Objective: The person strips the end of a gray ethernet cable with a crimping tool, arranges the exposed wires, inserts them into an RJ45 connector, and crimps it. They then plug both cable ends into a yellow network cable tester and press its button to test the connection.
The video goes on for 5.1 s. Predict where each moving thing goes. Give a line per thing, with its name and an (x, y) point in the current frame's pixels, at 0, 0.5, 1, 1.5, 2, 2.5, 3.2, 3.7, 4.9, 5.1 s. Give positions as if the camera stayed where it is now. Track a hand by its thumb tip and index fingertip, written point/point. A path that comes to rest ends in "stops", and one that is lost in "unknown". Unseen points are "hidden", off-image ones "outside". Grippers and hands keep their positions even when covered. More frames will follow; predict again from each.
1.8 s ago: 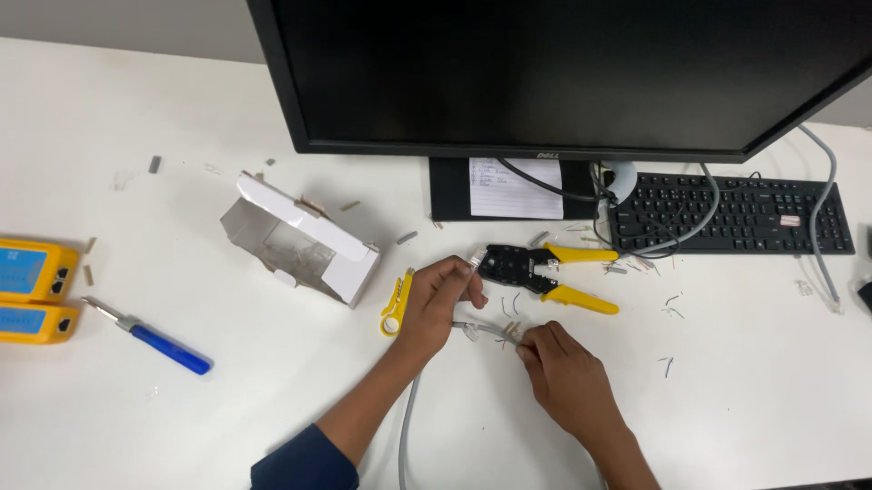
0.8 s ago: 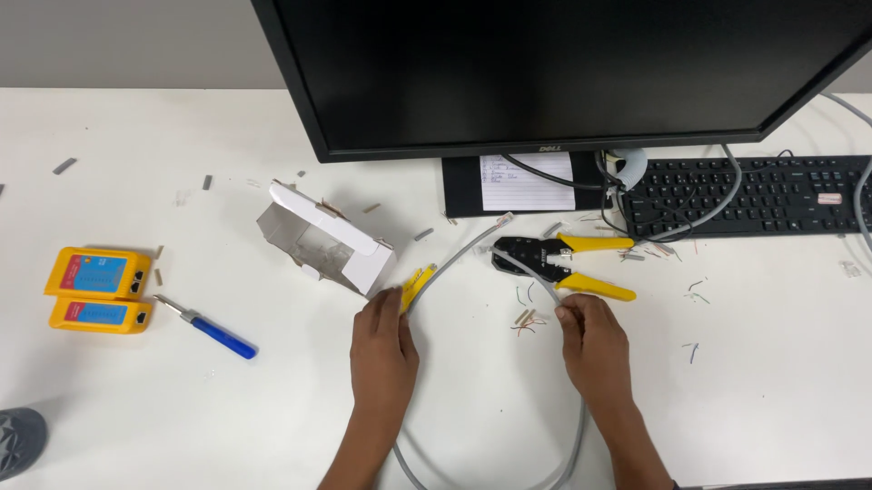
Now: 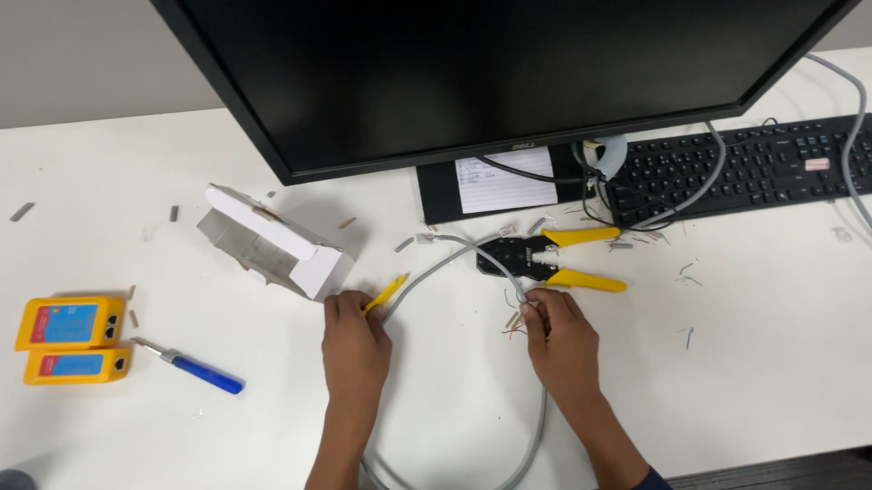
gray ethernet cable: (518, 476) (306, 371) (296, 398) stops
small yellow wire stripper: (386, 294) (407, 340) (533, 404) (428, 331) (452, 358) (542, 435) (534, 437) (528, 423) stops
black crimping tool with yellow handles: (538, 259) (538, 259) (536, 256) (546, 264) (561, 261) (500, 216) (465, 220) stops
small wire scraps: (515, 323) (515, 323) (515, 323) (515, 323) (515, 323) (515, 323) (515, 323) (515, 323) (515, 323) (595, 281)
left hand: (375, 308)/(366, 303) (405, 354)/(407, 350) (526, 413)/(522, 411) (425, 345)/(416, 338) (435, 368)/(441, 364) (526, 431)/(528, 433) (515, 425)/(520, 428) (508, 416)/(515, 419) (502, 414)/(508, 418) (501, 414)/(507, 419)
right hand: (528, 305)/(532, 296) (469, 311)/(477, 301) (546, 281)/(549, 216) (542, 301)/(561, 239) (548, 291)/(597, 258) (501, 253)/(529, 214) (476, 256)/(491, 222) (481, 248)/(489, 209) (485, 348)/(494, 286) (501, 336)/(521, 274)

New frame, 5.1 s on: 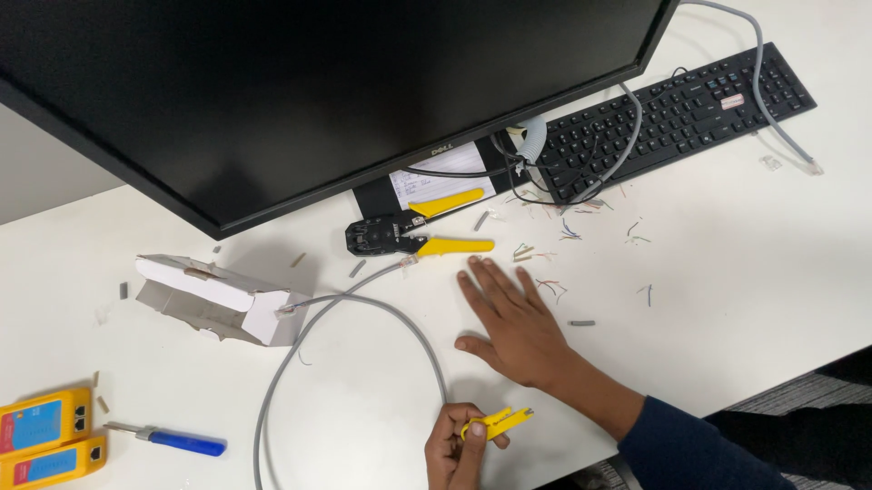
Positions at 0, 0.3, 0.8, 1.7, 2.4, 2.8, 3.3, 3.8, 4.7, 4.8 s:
small yellow wire stripper: (499, 423) (498, 410) (497, 387) (492, 379) (486, 373) (471, 364) (477, 367) (466, 352) (449, 328) (448, 331)
small wire scraps: (541, 267) (556, 241) (570, 214) (572, 219) (558, 251) stops
left hand: (477, 420)/(486, 422) (479, 412)/(485, 414) (493, 405)/(489, 391) (499, 408)/(484, 368) (505, 422)/(469, 352) (505, 444)/(467, 363) (401, 399)/(356, 363) (452, 374)/(444, 353) (439, 362)/(425, 341) (438, 367)/(426, 343)
right hand: (458, 345)/(464, 279) (491, 301)/(515, 248) (511, 273)/(523, 225) (491, 280)/(505, 224) (525, 320)/(541, 271) (466, 337)/(467, 288) (493, 369)/(472, 333) (484, 344)/(466, 314) (492, 317)/(489, 294) (487, 323)/(481, 293)

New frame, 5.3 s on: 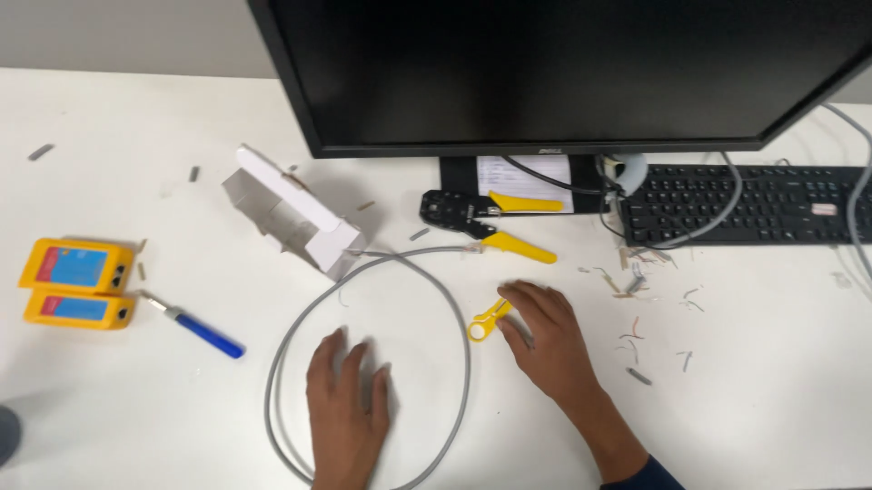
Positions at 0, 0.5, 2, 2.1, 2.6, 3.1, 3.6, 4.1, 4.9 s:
black crimping tool with yellow handles: (480, 218) (480, 218) (519, 231) (526, 256) (535, 328) (562, 344) (605, 349) stops
left hand: (381, 373)/(361, 345) (379, 381)/(341, 333) (432, 375)/(397, 311) (439, 352)/(399, 299) (544, 386)/(536, 389) (481, 367)/(470, 349) (499, 348)/(476, 306) (499, 347)/(492, 311) (503, 344)/(490, 315)
right hand: (501, 325)/(501, 293) (487, 331)/(487, 302) (531, 275)/(557, 215) (528, 304)/(574, 244) (506, 377)/(554, 321) (561, 410)/(520, 348) (572, 361)/(569, 362) (560, 370)/(556, 369) (563, 366)/(560, 349)

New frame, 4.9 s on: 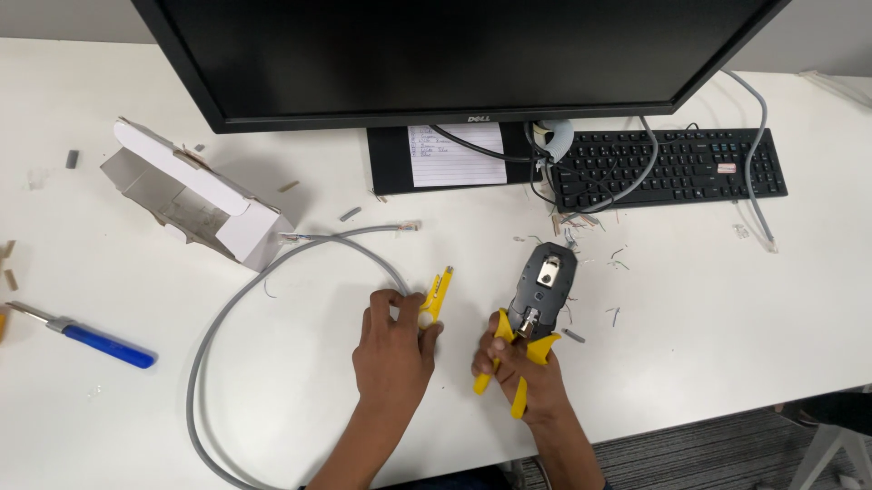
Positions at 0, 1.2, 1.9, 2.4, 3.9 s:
gray ethernet cable: (193, 438) (193, 438) (200, 471) (450, 449) (605, 383)
black crimping tool with yellow handles: (529, 323) (472, 276) (480, 266) (488, 265) (488, 265)
left hand: (436, 328)/(420, 301) (436, 351)/(404, 293) (316, 298)/(285, 268) (311, 292)/(303, 288) (465, 318)/(479, 305)
right hand: (496, 343)/(492, 326) (456, 316)/(505, 266) (463, 299)/(513, 254) (421, 327)/(434, 326) (509, 341)/(488, 300)

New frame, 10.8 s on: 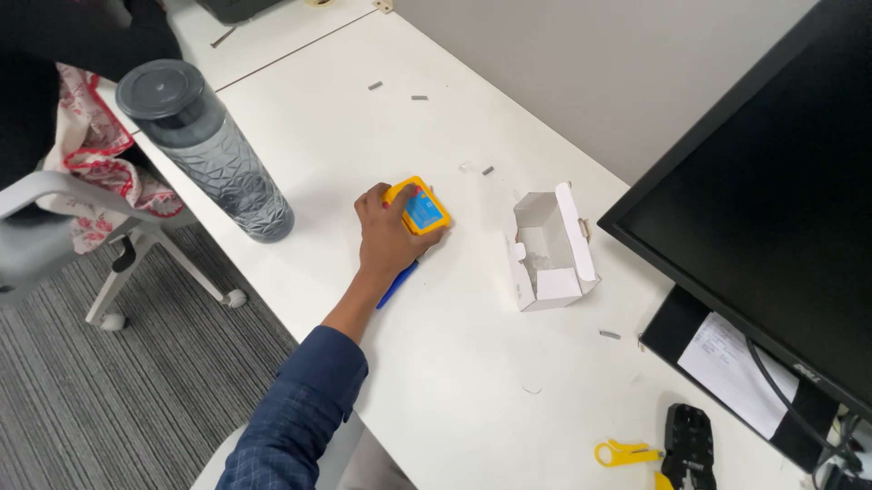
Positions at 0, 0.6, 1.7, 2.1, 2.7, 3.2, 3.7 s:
yellow network cable tester: (417, 210) (417, 223) (557, 435) (571, 441) stops
left hand: (443, 235)/(414, 192) (436, 261)/(424, 205) outside/(580, 410) outside/(589, 402) (558, 468)/(568, 473) (547, 428)/(563, 439) outside

